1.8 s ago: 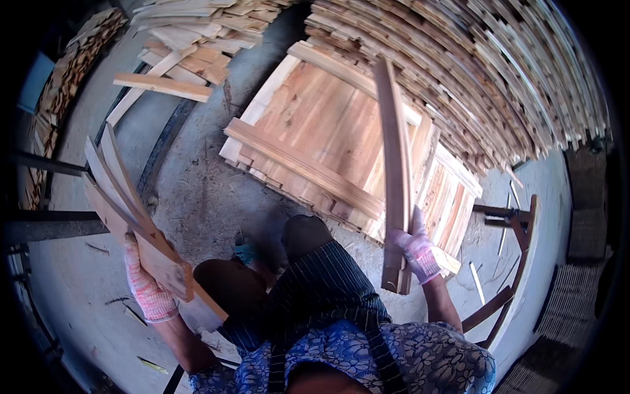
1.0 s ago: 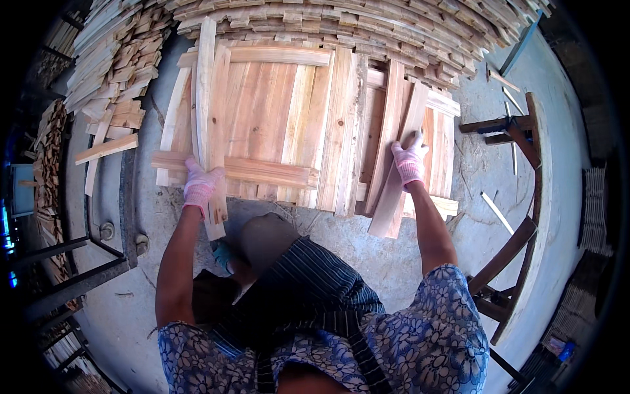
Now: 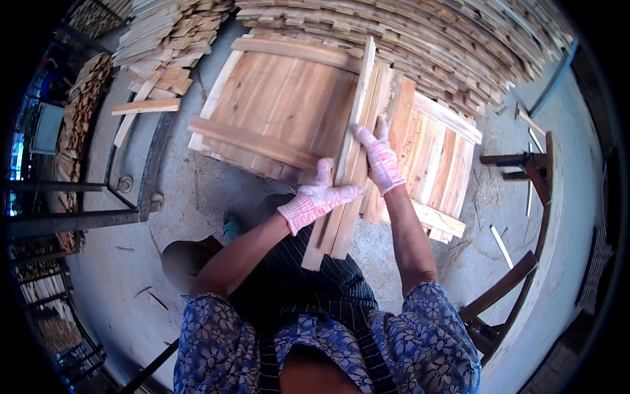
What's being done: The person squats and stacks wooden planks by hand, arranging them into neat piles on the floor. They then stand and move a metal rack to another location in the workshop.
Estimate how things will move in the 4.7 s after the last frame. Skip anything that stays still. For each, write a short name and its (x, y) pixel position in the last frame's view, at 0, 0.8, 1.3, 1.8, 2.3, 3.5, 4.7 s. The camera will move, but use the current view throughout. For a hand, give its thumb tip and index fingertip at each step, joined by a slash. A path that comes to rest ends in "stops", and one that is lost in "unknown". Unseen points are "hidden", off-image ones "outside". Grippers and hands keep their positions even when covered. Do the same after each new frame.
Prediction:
bunch of pale wooden planks: (352, 153) (426, 164) (425, 173) (417, 146) (420, 136) hidden hidden
left hand: (354, 191)/(329, 163) (413, 205)/(411, 168) (375, 206)/(370, 172) (377, 242)/(393, 211) (395, 219)/(402, 205) (239, 165)/(240, 160) (81, 291)/(95, 283)
right hand: (365, 129)/(385, 121) (417, 167)/(435, 155) (422, 161)/(441, 145) (417, 136)/(430, 132) (420, 136)/(434, 133) (345, 140)/(358, 135) unknown

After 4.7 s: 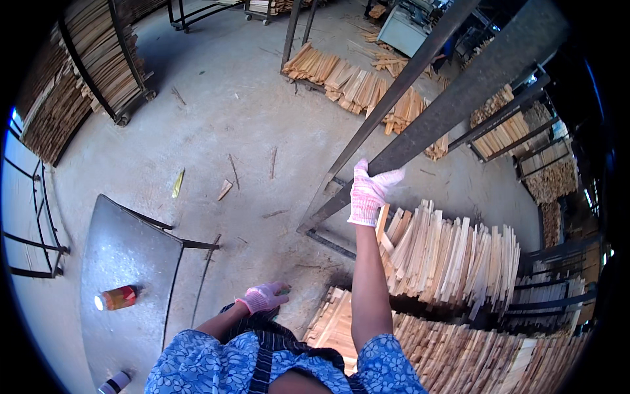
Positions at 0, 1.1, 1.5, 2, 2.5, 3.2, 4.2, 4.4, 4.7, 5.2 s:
wheeled metal rack loaded with planks: (428, 256) (428, 256) (428, 256) (428, 256) (428, 256) (428, 256) (428, 256) (428, 256) (464, 276) (461, 273)
left hand: (285, 299)/(283, 288) (291, 120)/(290, 120) (269, 107)/(264, 109) (389, 107)/(387, 111) (405, 139)/(399, 138) (461, 154)/(458, 153) (500, 208)/(498, 208) (504, 218)/(500, 216) (521, 273)/(518, 278) (540, 290)/(535, 294)
right hand: (362, 164)/(400, 167) (331, 253)/(327, 256) (324, 185)/(319, 189) (340, 151)/(336, 155) (363, 152)/(358, 158) (485, 204)/(482, 208) (544, 261)/(542, 267) (547, 251)/(545, 259) (549, 237)/(544, 244) (544, 215)/(540, 212)

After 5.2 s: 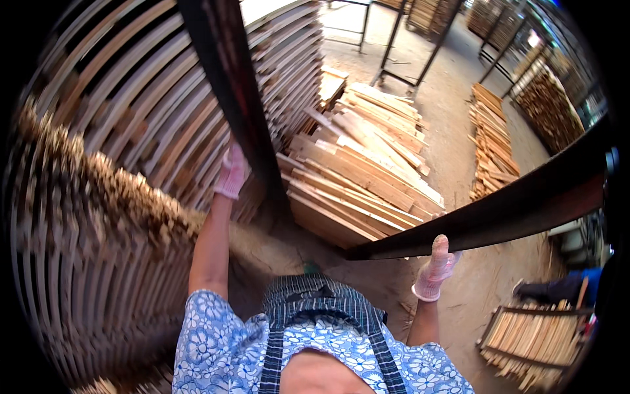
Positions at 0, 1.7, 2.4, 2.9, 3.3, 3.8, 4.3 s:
wheeled metal rack loaded with planks: (354, 167) (363, 171) (362, 151) (376, 142) (345, 169) stops
short wooden slat: (275, 294) (275, 294) (275, 294) (275, 294) (275, 294) (275, 294) (294, 364)
left hand: (238, 137)/(250, 132) (270, 159)/(274, 148) (293, 136)/(295, 127) (297, 125)/(296, 119) (300, 241)/(303, 244) (289, 330)/(289, 328) (296, 342)/(294, 340)
right hand: (445, 236)/(456, 217) (469, 227)/(474, 223) (486, 191)/(487, 195) (375, 245)/(384, 236) (296, 355)/(298, 352) (282, 362)/(281, 362) (294, 358)/(298, 365)

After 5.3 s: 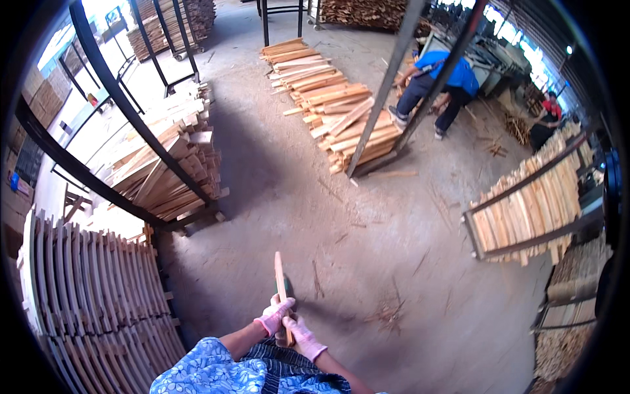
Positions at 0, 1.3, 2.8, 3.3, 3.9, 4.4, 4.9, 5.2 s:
left hand: (292, 300)/(285, 297) (240, 120)/(237, 127) (227, 75)/(227, 77) (220, 68)/(219, 72) (207, 56)/(207, 62) (190, 63)/(191, 68) (177, 69)/(177, 72) (158, 76)/(161, 84)
right hand: (285, 321)/(284, 314) (315, 133)/(319, 138) (262, 62)/(263, 64) (239, 52)/(240, 55) (222, 50)/(223, 53) (193, 61)/(194, 65) (163, 69)/(164, 70) (151, 67)/(151, 66)

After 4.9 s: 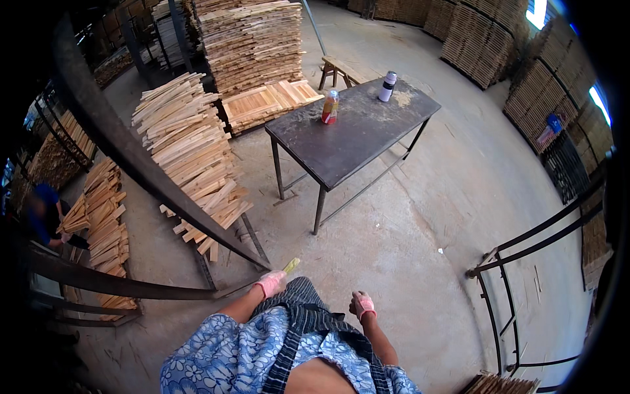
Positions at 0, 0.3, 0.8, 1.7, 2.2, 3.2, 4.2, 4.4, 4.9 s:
dark metal table: (354, 123) (354, 123) (357, 116) (361, 114) (366, 122) (238, 74) stops
left hand: (286, 286)/(284, 281) (289, 224)/(291, 233) (302, 181)/(309, 194) (324, 184)/(331, 190) (335, 192)/(342, 197) (249, 208)/(249, 216) (234, 138)/(235, 146) (221, 146)/(220, 154) (219, 132)/(218, 136)
right hand: (353, 292)/(352, 292) (352, 245)/(355, 249) (347, 183)/(342, 188) (358, 175)/(348, 178) (368, 176)/(356, 185) (383, 195)/(390, 208) (343, 194)/(353, 200) (317, 159)/(325, 164) (302, 94)/(300, 96)

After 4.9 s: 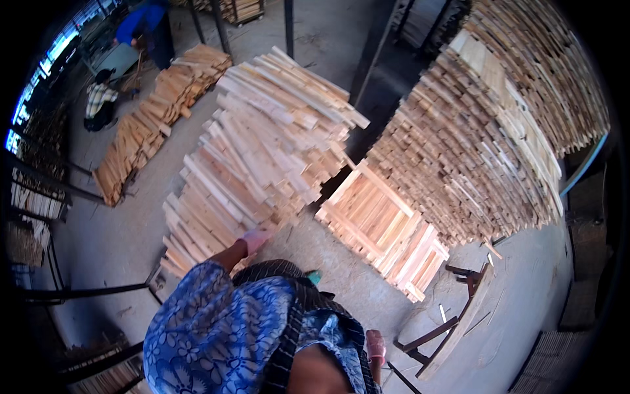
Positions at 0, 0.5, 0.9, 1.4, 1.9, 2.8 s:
large bundle of wooden planks: (295, 98) (295, 98) (281, 106) (278, 118) (279, 105) (303, 134)
left hand: (266, 241)/(264, 237) (263, 134)/(259, 140) (267, 111)/(247, 128) (269, 119)/(246, 123) (272, 116)/(250, 120) (287, 129)/(263, 139)
right hand: (369, 337)/(367, 333) (357, 174)/(358, 170) (323, 87)/(327, 80) (316, 95)/(318, 96) (310, 80)/(309, 91) (324, 105)/(314, 118)

